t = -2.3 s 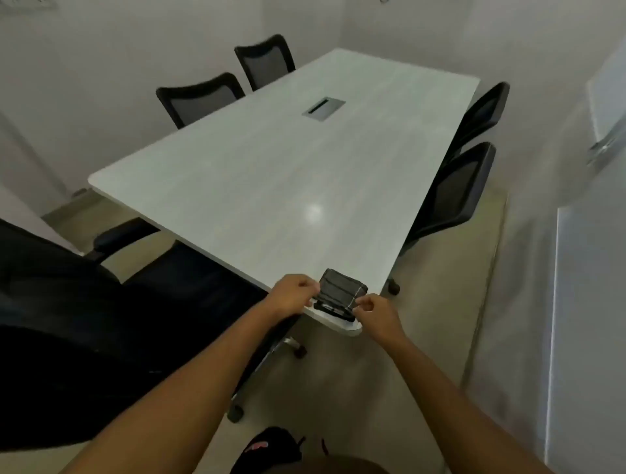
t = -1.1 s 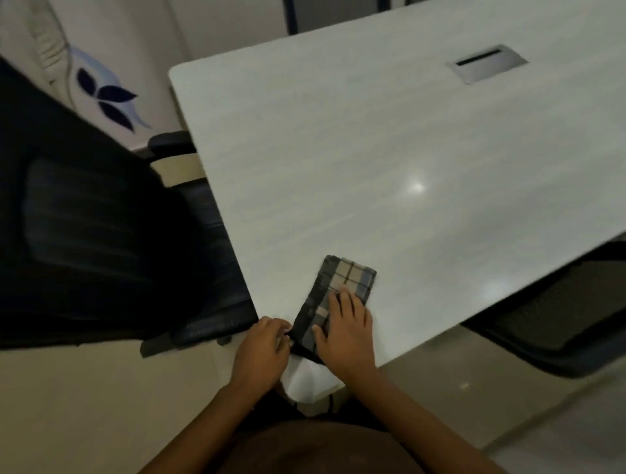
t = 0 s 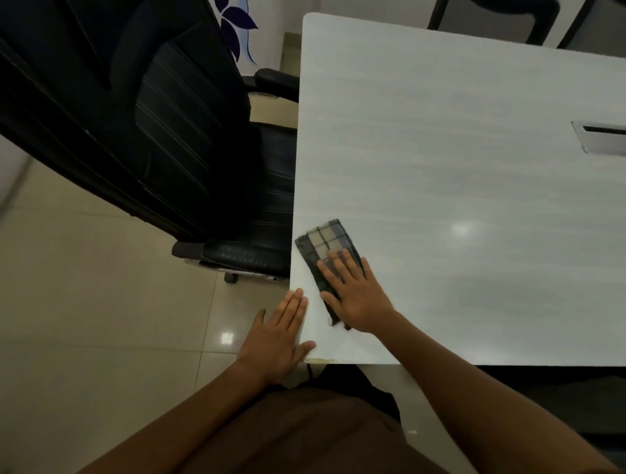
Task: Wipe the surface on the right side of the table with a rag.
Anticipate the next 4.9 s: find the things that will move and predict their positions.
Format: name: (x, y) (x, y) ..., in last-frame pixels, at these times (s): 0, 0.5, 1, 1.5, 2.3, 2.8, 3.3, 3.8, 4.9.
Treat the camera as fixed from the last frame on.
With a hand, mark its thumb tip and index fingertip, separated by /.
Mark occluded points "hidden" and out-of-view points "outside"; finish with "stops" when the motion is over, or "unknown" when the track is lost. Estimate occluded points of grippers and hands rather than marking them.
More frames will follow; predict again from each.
folded plaid rag: (337, 271) (353, 245) (335, 235) (392, 288) (448, 292) (456, 243) (459, 210) (498, 299) (537, 305)
left hand: (313, 339)/(300, 301) (322, 330)/(298, 299) (334, 322)/(299, 295) (348, 335)/(333, 296) (350, 326)/(331, 290) (391, 328)/(364, 287) (378, 323)/(364, 286) (396, 327)/(383, 292) (409, 333)/(397, 298)
right hand: (324, 290)/(323, 259) (352, 269)/(340, 244) (328, 256)/(321, 231) (373, 302)/(375, 272) (435, 308)/(431, 277) (439, 255)/(442, 230) (441, 219)/(446, 199) (494, 318)/(483, 285) (508, 314)/(519, 288)

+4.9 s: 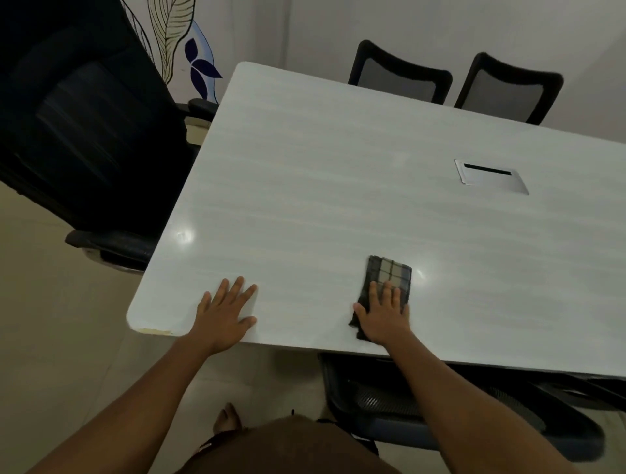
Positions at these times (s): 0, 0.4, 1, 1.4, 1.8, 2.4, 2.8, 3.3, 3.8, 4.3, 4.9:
folded plaid rag: (384, 297) (402, 289) (393, 265) (405, 241) (422, 310) (449, 315) (453, 323) (461, 320) (478, 303) (482, 261) (498, 321)
left hand: (254, 313)/(251, 280) (282, 314)/(270, 282) (357, 335)/(322, 300) (357, 334)/(322, 300) (355, 334)/(322, 301) (384, 346)/(370, 308) (384, 346)/(370, 308) (385, 345)/(369, 306) (394, 337)/(376, 305) (445, 338)/(413, 309) (443, 335)/(414, 307)
right hand: (356, 303)/(375, 283) (379, 300)/(391, 276) (380, 282)/(380, 257) (386, 251)/(393, 233) (422, 339)/(408, 311) (434, 336)/(433, 305) (442, 350)/(437, 315) (457, 344)/(444, 311) (468, 318)/(462, 292) (471, 273)/(468, 253) (507, 349)/(487, 323)

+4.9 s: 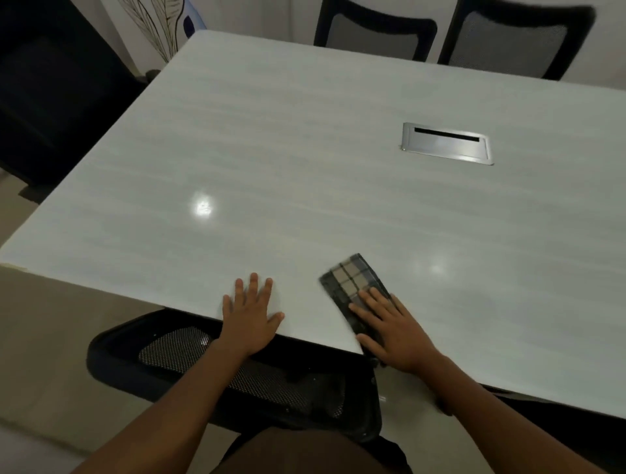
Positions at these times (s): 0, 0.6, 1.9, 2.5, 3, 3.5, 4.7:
folded plaid rag: (363, 303) (414, 308) (454, 274) (444, 304) (445, 322) (483, 333) (561, 282)
left hand: (284, 309)/(267, 276) (317, 334)/(312, 296) (376, 333)/(357, 295) (377, 332)/(356, 296) (393, 352)/(385, 311) (392, 351)/(384, 312) (472, 361)/(450, 320)
right hand: (359, 335)/(354, 305) (389, 322)/(402, 293) (450, 296)/(442, 267) (444, 336)/(432, 307) (438, 353)/(430, 316) (472, 364)/(465, 324) (558, 310)/(542, 285)

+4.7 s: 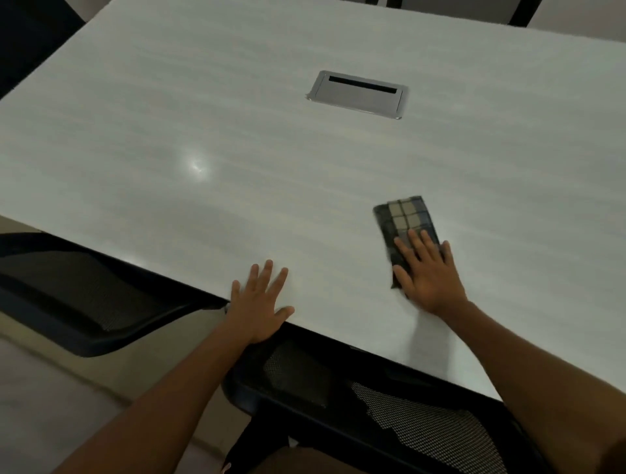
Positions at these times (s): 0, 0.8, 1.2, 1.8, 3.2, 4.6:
folded plaid rag: (411, 240) (418, 286) (415, 326) (456, 314) (500, 310) (587, 334)
left hand: (292, 304)/(284, 266) (324, 313)/(316, 275) (335, 327)/(330, 285) (335, 326)/(331, 283) (401, 338)/(378, 297) (512, 368)/(484, 320)
right hand: (397, 267)/(399, 244) (392, 301)/(404, 272) (401, 362)/(407, 314) (423, 332)/(443, 296) (486, 343)/(482, 306) (569, 359)/(560, 315)

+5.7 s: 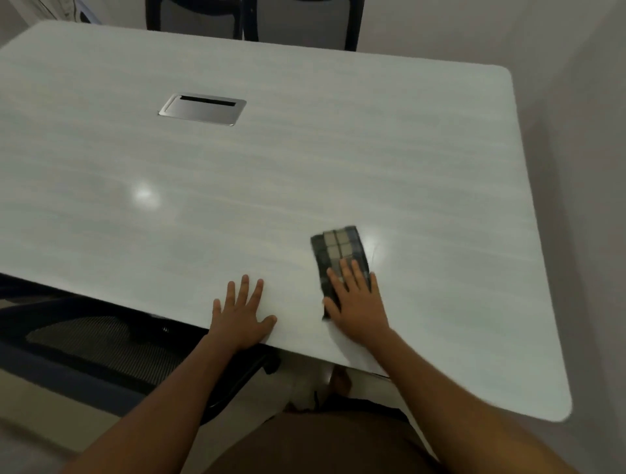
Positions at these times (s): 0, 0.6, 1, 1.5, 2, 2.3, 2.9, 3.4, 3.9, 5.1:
folded plaid rag: (342, 272) (367, 321) (398, 313) (426, 293) (447, 242) (432, 312) (482, 359) (507, 361) (543, 352) (516, 239)
left hand: (275, 314)/(258, 278) (335, 344)/(317, 302) (331, 349)/(314, 300) (369, 338)/(341, 302) (371, 337)/(342, 302) (366, 333)/(340, 302) (414, 364)/(397, 320) (410, 363)/(394, 319) (426, 342)/(405, 300) (438, 248)/(415, 224)
right hand: (326, 296)/(331, 269) (352, 352)/(356, 315) (378, 333)/(384, 299) (415, 320)/(412, 287) (426, 261)/(432, 237) (424, 346)/(417, 314) (472, 393)/(465, 352) (497, 396)/(492, 357) (538, 387)/(530, 350) (500, 251)/(496, 231)

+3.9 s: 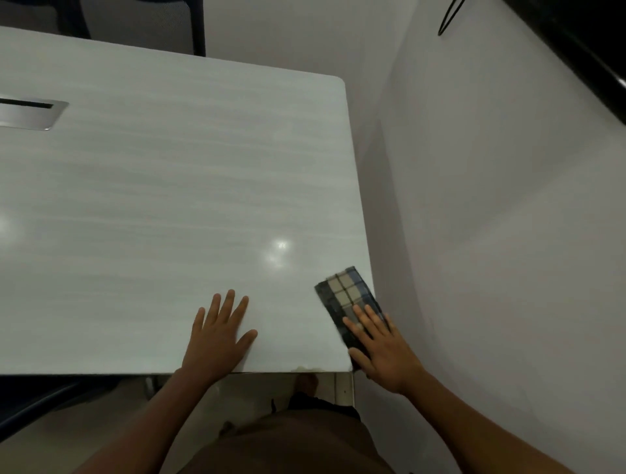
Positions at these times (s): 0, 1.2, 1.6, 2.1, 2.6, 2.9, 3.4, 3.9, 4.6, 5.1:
folded plaid rag: (356, 315) (335, 223) (339, 210) (340, 193) (308, 163) (287, 213) (267, 223) (274, 203) (298, 156) (239, 203)
left hand: (254, 330)/(241, 294) (266, 239)/(253, 220) (254, 212)/(245, 197) (243, 190)/(232, 176) (242, 191)/(231, 176) (242, 191)/(231, 176) (194, 203)/(189, 189) stops
right hand: (352, 346)/(348, 316) (320, 235)/(324, 218) (322, 222)/(329, 210) (331, 196)/(332, 180) (290, 161)/(301, 156) (268, 213)/(276, 199) (248, 225)/(253, 208) (258, 206)/(259, 192) (285, 160)/(285, 148) (216, 205)/(226, 189)

